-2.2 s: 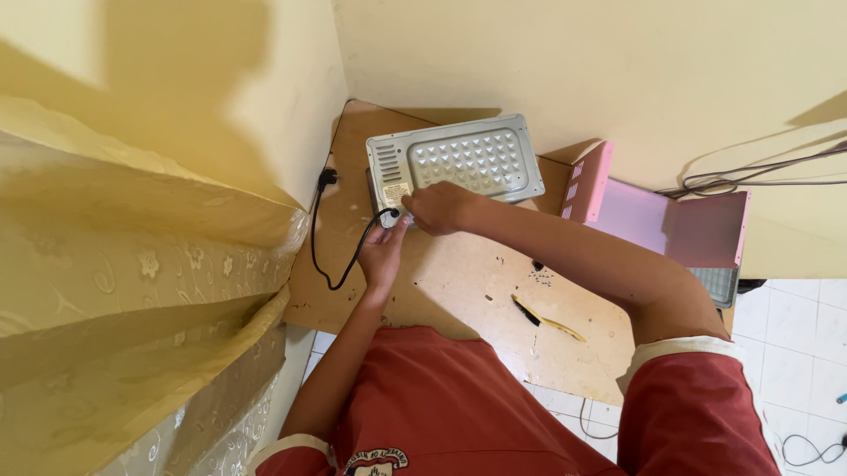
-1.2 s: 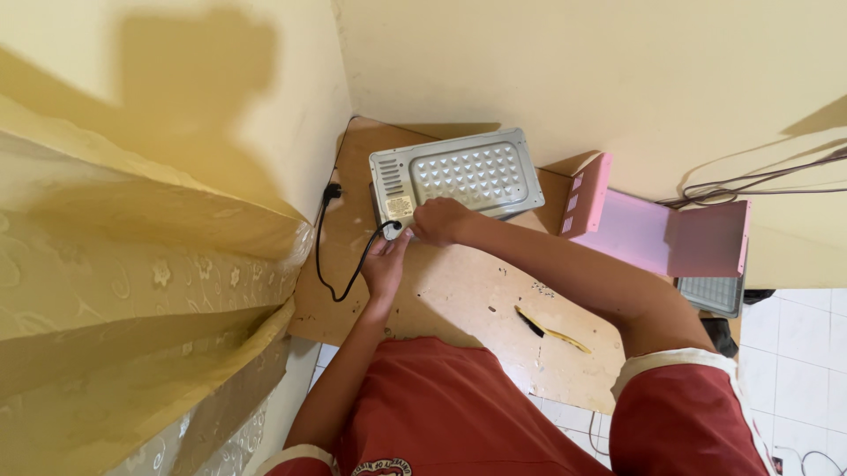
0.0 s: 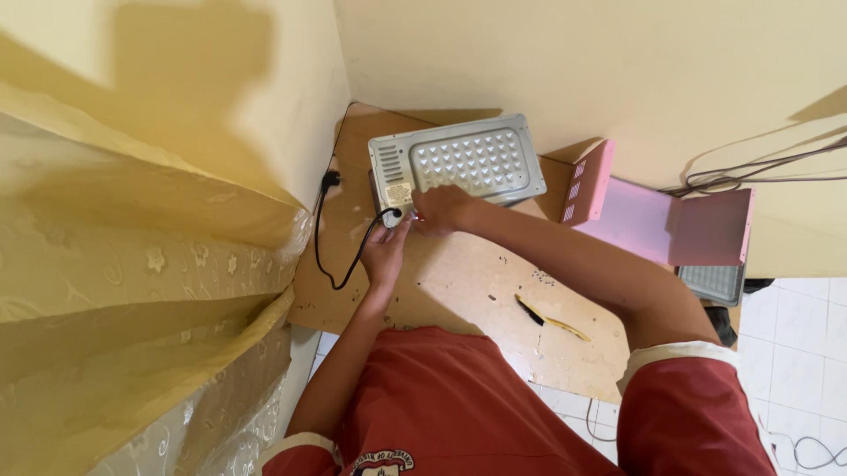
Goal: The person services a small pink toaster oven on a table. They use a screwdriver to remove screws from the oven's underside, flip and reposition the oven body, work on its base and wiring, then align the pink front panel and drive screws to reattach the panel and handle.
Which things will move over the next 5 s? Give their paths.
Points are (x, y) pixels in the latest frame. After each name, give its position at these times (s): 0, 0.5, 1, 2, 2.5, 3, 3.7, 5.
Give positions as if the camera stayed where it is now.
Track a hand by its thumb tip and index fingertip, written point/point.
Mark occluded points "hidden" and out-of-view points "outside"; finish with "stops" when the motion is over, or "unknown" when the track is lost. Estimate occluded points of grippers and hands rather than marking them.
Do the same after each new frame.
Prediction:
red-handled screwdriver: (421, 217) hidden hidden hidden (431, 217) (476, 240) (569, 322) (587, 312)
left hand: (406, 221)/(402, 213) (407, 222)/(403, 213) (405, 221)/(401, 212) (404, 223)/(400, 219) (403, 223)/(398, 216) (401, 245)/(390, 236) (497, 293)/(493, 291) (545, 271)/(540, 266)
right hand: (415, 225)/(429, 213) (415, 212)/(433, 220) (431, 216)/(433, 214) (423, 219)/(434, 214) (422, 200)/(430, 220) (475, 229)/(468, 242) (571, 310)/(559, 308) (591, 307)/(579, 305)

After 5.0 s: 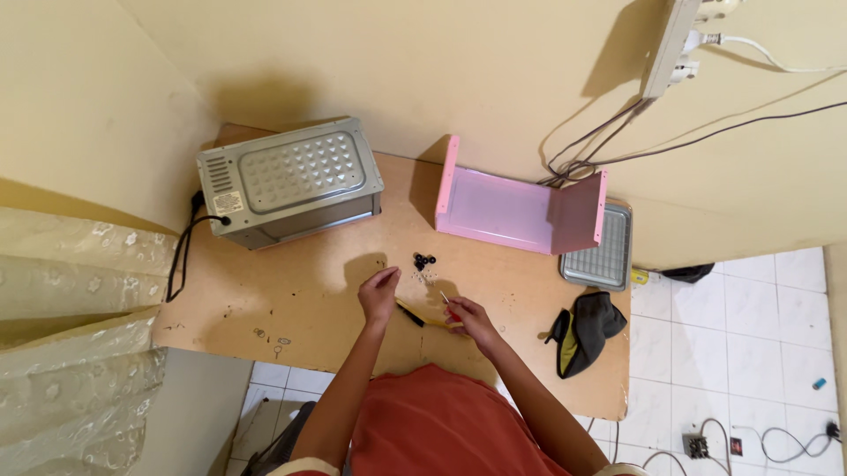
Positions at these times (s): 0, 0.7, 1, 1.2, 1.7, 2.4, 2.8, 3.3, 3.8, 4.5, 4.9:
silver toaster oven body: (290, 180) (290, 180) (290, 180) (290, 180) (290, 180) (290, 180) (290, 180) (287, 179) (285, 179) (279, 187) (269, 192)
red-handled screwdriver: (450, 308) (431, 266) (437, 269) (439, 271) (437, 276) (407, 266) (385, 257) (388, 255) (400, 258) (390, 255) (370, 239)
small metal screw: hidden (416, 244) (415, 245) (417, 247) (418, 251) (393, 239) (378, 228) (389, 228) (400, 233) (387, 229) (353, 220)
left hand: (399, 270)/(396, 265) (406, 252)/(412, 239) (406, 252)/(411, 238) (410, 253)/(412, 238) (411, 255)/(408, 238) (388, 245)/(388, 233) (370, 234)/(377, 227) (359, 200)/(363, 201) (369, 189)/(374, 195) (354, 212)/(360, 215) (342, 227)/(349, 231)
right hand: (451, 302)/(444, 301) (432, 269)/(423, 257) (433, 271)/(425, 259) (434, 274)/(427, 261) (427, 279)/(435, 249) (397, 270)/(397, 240) (376, 257)/(380, 230) (383, 247)/(392, 227) (395, 252)/(404, 234) (384, 248)/(391, 229) (359, 237)/(356, 220)

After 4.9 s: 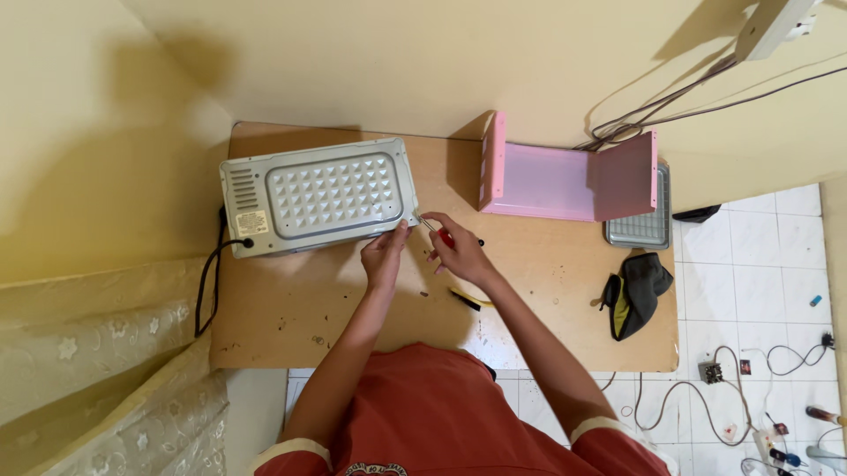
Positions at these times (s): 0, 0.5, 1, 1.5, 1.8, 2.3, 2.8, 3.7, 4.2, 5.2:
red-handled screwdriver: (442, 235) (428, 225) hidden hidden hidden hidden (417, 217) hidden hidden hidden
right hand: (432, 235)/(423, 217) (427, 226)/(415, 215) (421, 216)/(418, 207) (417, 218)/(424, 213) (408, 215)/(430, 219) (431, 218)/(428, 215) (417, 225)/(427, 209) (424, 226)/(421, 207) (416, 217)/(426, 209) (412, 215)/(429, 218)

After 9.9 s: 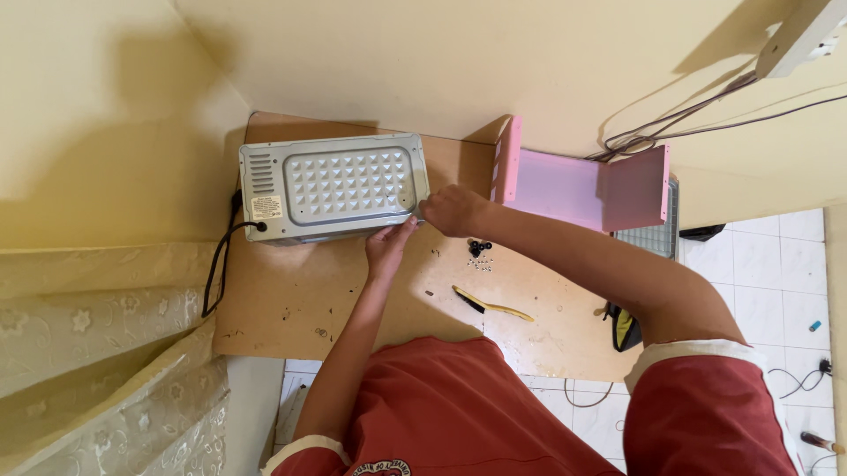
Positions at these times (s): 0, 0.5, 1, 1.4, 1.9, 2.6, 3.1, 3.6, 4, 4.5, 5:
right hand: (439, 215)/(439, 210) (433, 217)/(433, 206) (422, 218)/(437, 215) (423, 222)/(432, 219) (418, 222)/(430, 215) (423, 216)/(437, 217) (429, 217)/(432, 215) (418, 214)/(436, 217) (422, 220)/(435, 213) (416, 209)/(437, 216) (427, 222)/(432, 220)

